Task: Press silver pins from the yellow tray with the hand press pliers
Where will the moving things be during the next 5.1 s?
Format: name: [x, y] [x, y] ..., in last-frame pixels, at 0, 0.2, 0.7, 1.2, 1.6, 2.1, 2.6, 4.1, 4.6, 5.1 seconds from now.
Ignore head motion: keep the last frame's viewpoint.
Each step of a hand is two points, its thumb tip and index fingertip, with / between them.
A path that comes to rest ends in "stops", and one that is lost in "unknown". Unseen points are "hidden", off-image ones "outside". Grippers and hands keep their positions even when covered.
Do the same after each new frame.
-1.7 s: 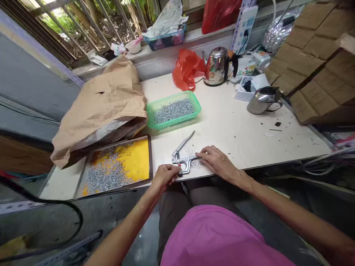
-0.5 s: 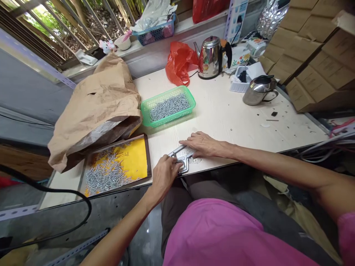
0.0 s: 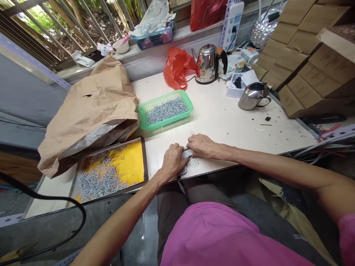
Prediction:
silver hand press pliers: [186, 155] [185, 154] [168, 162] [140, 166] [140, 166] [160, 162] [173, 159] [176, 158] [179, 155] [184, 152]
silver pin: hidden hidden hidden hidden hidden hidden [136, 159] [171, 167] hidden hidden
left hand: [188, 158]/[184, 153] [186, 155]/[184, 153] [197, 167]/[197, 158] [190, 188]/[191, 186] [119, 154]/[120, 159] [121, 160]/[122, 162] [137, 161]/[137, 161] [176, 168]/[169, 173] [179, 164]/[176, 157] [188, 155]/[184, 152]
right hand: [192, 155]/[192, 150] [190, 152]/[191, 151] [189, 138]/[189, 139] [168, 171]/[171, 172] [157, 113]/[158, 113] [176, 147]/[172, 145] [186, 160]/[183, 158] [186, 162]/[180, 142] [187, 161]/[185, 149] [187, 155]/[190, 151]

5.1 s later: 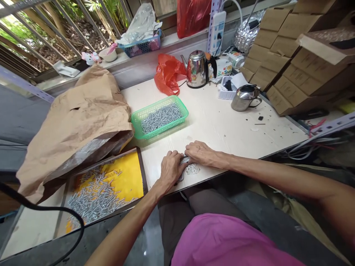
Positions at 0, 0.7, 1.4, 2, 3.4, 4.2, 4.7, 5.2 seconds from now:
silver hand press pliers: [185, 160] [174, 170] [177, 170] [186, 159] [186, 160] [193, 155] [191, 154] [185, 158]
silver pin: hidden hidden hidden [161, 167] [183, 169] hidden hidden hidden
left hand: [189, 163]/[184, 160] [201, 177]/[198, 166] [119, 179]/[124, 179] [161, 167]/[160, 168] [184, 168]/[182, 175] [195, 159]/[192, 150] [195, 155]/[192, 148] [183, 167]/[178, 173]
right hand: [188, 162]/[190, 158] [185, 147]/[186, 147] [187, 168]/[186, 168] [197, 157]/[196, 157] [197, 160]/[185, 141] [199, 158]/[197, 150] [197, 154]/[196, 149] [199, 156]/[200, 157]

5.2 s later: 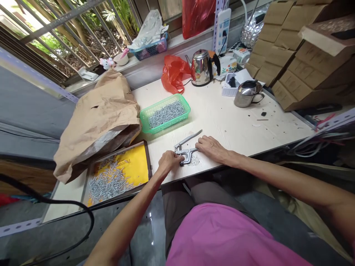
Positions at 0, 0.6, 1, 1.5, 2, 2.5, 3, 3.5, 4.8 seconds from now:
silver hand press pliers: [186, 151] [191, 152] [191, 153] [191, 153] [191, 153] [190, 152] [182, 156] stops
left hand: [184, 159]/[178, 164] [158, 145]/[156, 148] [139, 155]/[136, 159] [143, 128]/[143, 130] [120, 156]/[124, 157] [126, 165]/[127, 168] [179, 161]/[175, 164] [181, 162]/[177, 168] [186, 167]/[181, 174]
right hand: [199, 149]/[200, 150] [205, 147]/[204, 149] [153, 174]/[153, 169] [152, 159]/[152, 160] [171, 126]/[170, 125] [201, 150]/[199, 152] [193, 151]/[194, 154] [195, 151]/[194, 154] [188, 142]/[185, 143]

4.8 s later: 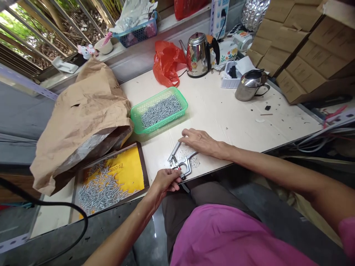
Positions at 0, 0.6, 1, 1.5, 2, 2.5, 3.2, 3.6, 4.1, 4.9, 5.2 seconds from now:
silver hand press pliers: [182, 160] [186, 161] [186, 161] [186, 161] [192, 156] [187, 150] [177, 152] [177, 152] [178, 163] stops
left hand: [185, 171]/[180, 178] [189, 171]/[184, 178] [190, 171]/[185, 178] [184, 169]/[181, 176] [193, 159]/[189, 152] [190, 157]/[190, 149] [167, 189]/[171, 183] [113, 182]/[115, 183] [130, 172]/[131, 173] [176, 170]/[172, 174] [177, 172]/[173, 176]
right hand: [187, 142]/[183, 143] [185, 138]/[187, 140] [196, 158]/[184, 142] [199, 159]/[194, 147] [198, 157]/[196, 149] [194, 156]/[191, 146] [170, 177]/[175, 176] [153, 130]/[151, 128] [187, 160]/[186, 160] [197, 159]/[197, 162] [198, 159]/[198, 162]

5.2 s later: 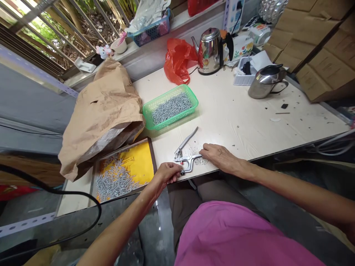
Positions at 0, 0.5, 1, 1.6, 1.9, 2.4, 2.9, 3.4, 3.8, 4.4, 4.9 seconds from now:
silver hand press pliers: [187, 157] [187, 159] [186, 159] [197, 151] [194, 150] [192, 142] [183, 153] [180, 149] [180, 149] [185, 155] [184, 155]
left hand: [185, 167]/[181, 171] [186, 168]/[182, 174] [187, 168]/[181, 175] [198, 159]/[197, 144] [198, 150]/[195, 147] [197, 145]/[193, 138] [215, 166]/[211, 152] [164, 179]/[166, 174] [133, 180]/[136, 184] [176, 159]/[175, 164] [184, 160]/[180, 168]
right hand: [206, 155]/[206, 159] [203, 161]/[190, 139] [202, 157]/[190, 143] [203, 159]/[194, 142] [198, 148]/[197, 146] [196, 145]/[195, 137] [193, 130]/[195, 131] [180, 165]/[182, 169] [162, 114]/[159, 111] [199, 156]/[198, 156] [201, 152]/[201, 156]

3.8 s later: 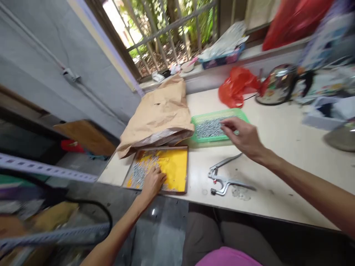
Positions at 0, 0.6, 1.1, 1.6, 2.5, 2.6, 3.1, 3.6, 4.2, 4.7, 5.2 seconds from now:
silver hand press pliers: [224, 180] [225, 176] [226, 175] [226, 177] [225, 176] [225, 176] [224, 177] [228, 173] [235, 170] [221, 173] [226, 167]
silver pin: hidden [213, 177] [216, 182] [217, 184] [216, 181] [215, 182] [216, 184] hidden hidden hidden hidden
left hand: [165, 177]/[165, 181] [217, 176]/[211, 179] [222, 180]/[214, 186] [225, 186]/[213, 190] [216, 177]/[212, 182] [219, 180]/[212, 184] [224, 185]/[214, 188] [229, 181]/[226, 172] [238, 173]/[234, 170] [251, 193]/[250, 181] [226, 207]/[228, 205]
right hand: [221, 128]/[217, 125] [242, 183]/[238, 183] [245, 180]/[242, 184] [240, 185]/[235, 165] [237, 183]/[237, 165] [238, 183]/[237, 164] [239, 184]/[236, 162] [240, 182]/[238, 168] [239, 171]/[242, 172] [245, 162]/[242, 161] [217, 185]/[220, 189]

